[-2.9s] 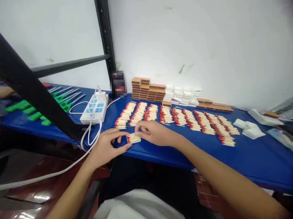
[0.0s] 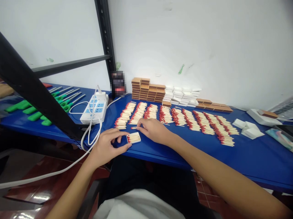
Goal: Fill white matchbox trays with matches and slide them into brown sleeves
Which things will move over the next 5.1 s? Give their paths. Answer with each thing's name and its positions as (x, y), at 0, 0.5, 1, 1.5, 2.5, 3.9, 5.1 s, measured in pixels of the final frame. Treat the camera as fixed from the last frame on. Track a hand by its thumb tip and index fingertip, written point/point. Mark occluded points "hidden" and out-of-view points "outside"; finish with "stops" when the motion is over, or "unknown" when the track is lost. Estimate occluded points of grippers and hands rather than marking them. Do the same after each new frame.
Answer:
red-tipped match: (134, 128) (133, 135) hidden hidden hidden hidden hidden
red-tipped match: hidden (133, 127) (135, 127) (135, 127) (134, 129) (133, 136) hidden
right hand: (137, 128)/(138, 128) (137, 133)/(137, 133) (138, 128)/(133, 125) (137, 128)/(135, 125) (137, 129)/(139, 129) (136, 135)/(136, 135) (135, 137)/(139, 138)

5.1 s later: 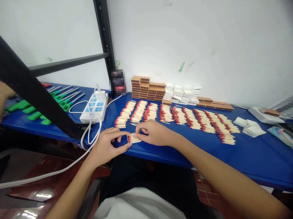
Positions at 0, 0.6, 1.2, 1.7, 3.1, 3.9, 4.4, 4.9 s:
white matchbox tray: (134, 139) (134, 138) (133, 138) (135, 138) (185, 101) (180, 99) stops
left hand: (130, 143)/(131, 136) (130, 143)/(130, 135) (130, 142)/(130, 135) (130, 142)/(130, 136) (168, 96)/(164, 93) (169, 94)/(166, 96) unknown
right hand: (135, 136)/(139, 137) (135, 135)/(137, 135) (135, 134)/(136, 133) (139, 133)/(137, 130) (185, 105)/(190, 103) (178, 104)/(183, 100) (177, 104)/(182, 101) (176, 104)/(179, 100)

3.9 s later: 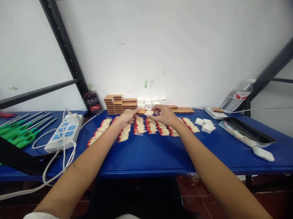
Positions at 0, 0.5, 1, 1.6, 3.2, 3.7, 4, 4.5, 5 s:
brown matchbox sleeve: (141, 111) hidden hidden (144, 109) (186, 107) (186, 107) (186, 106) (185, 107) (183, 109)
right hand: (148, 117)/(152, 113) (146, 118)/(151, 114) (144, 118)/(149, 113) (148, 108)/(147, 103) (182, 105)/(184, 104) (182, 109)/(184, 106) (183, 107)/(185, 106) (171, 99)/(172, 102) (158, 104)/(157, 106)

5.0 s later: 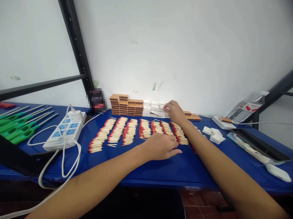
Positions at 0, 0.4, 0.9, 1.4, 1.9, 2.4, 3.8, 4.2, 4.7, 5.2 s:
white matchbox tray: (167, 106) (146, 135) (120, 167) (119, 167) (118, 163) (119, 164) (119, 165) (119, 165) (119, 164) (119, 162)
left hand: (181, 152)/(172, 148) (142, 140)/(136, 132) (126, 172)/(124, 163) (115, 175)/(117, 164) (118, 169)/(118, 161) (117, 170)/(117, 163) (117, 171)/(117, 164) (118, 172)/(117, 164) (118, 170)/(117, 163) (118, 168)/(118, 159)
right hand: (165, 108)/(163, 110) (152, 138)/(153, 141) (128, 163)/(128, 163) (130, 146)/(130, 148) (131, 145)/(132, 147) (132, 144)/(132, 146) (131, 144)/(131, 146) (131, 145)/(133, 146) (132, 145)/(133, 147) (131, 148)/(133, 149)

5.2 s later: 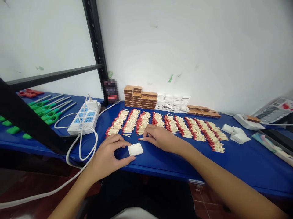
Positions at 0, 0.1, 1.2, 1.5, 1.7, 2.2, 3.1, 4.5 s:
white matchbox tray: (136, 150) (135, 150) (136, 149) (136, 149) (135, 150) (126, 149) (127, 149) (126, 146)
red-tipped match: (142, 139) (142, 139) (136, 146) (134, 150) (135, 152) hidden hidden hidden
left hand: (133, 155)/(132, 147) (133, 155)/(132, 147) (133, 155)/(133, 147) (133, 155)/(132, 147) (132, 155)/(131, 148) (123, 155)/(122, 148) (123, 154)/(122, 147) (123, 151)/(122, 144)
right hand: (144, 138)/(145, 140) (144, 138)/(145, 140) (139, 143)/(142, 146) (138, 148)/(140, 150) (136, 145)/(138, 147) (127, 136)/(129, 137) (131, 133)/(130, 135) (132, 132)/(131, 134)

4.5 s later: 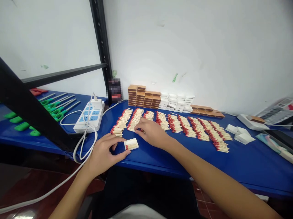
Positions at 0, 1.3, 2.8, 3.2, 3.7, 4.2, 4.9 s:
red-tipped match: hidden (131, 134) (132, 134) (132, 134) (133, 134) (131, 141) hidden
right hand: (137, 130)/(136, 132) (136, 134)/(137, 136) (137, 132)/(137, 134) (135, 133)/(136, 133) (135, 133)/(137, 133) (134, 138)/(134, 139) (136, 132)/(134, 132)

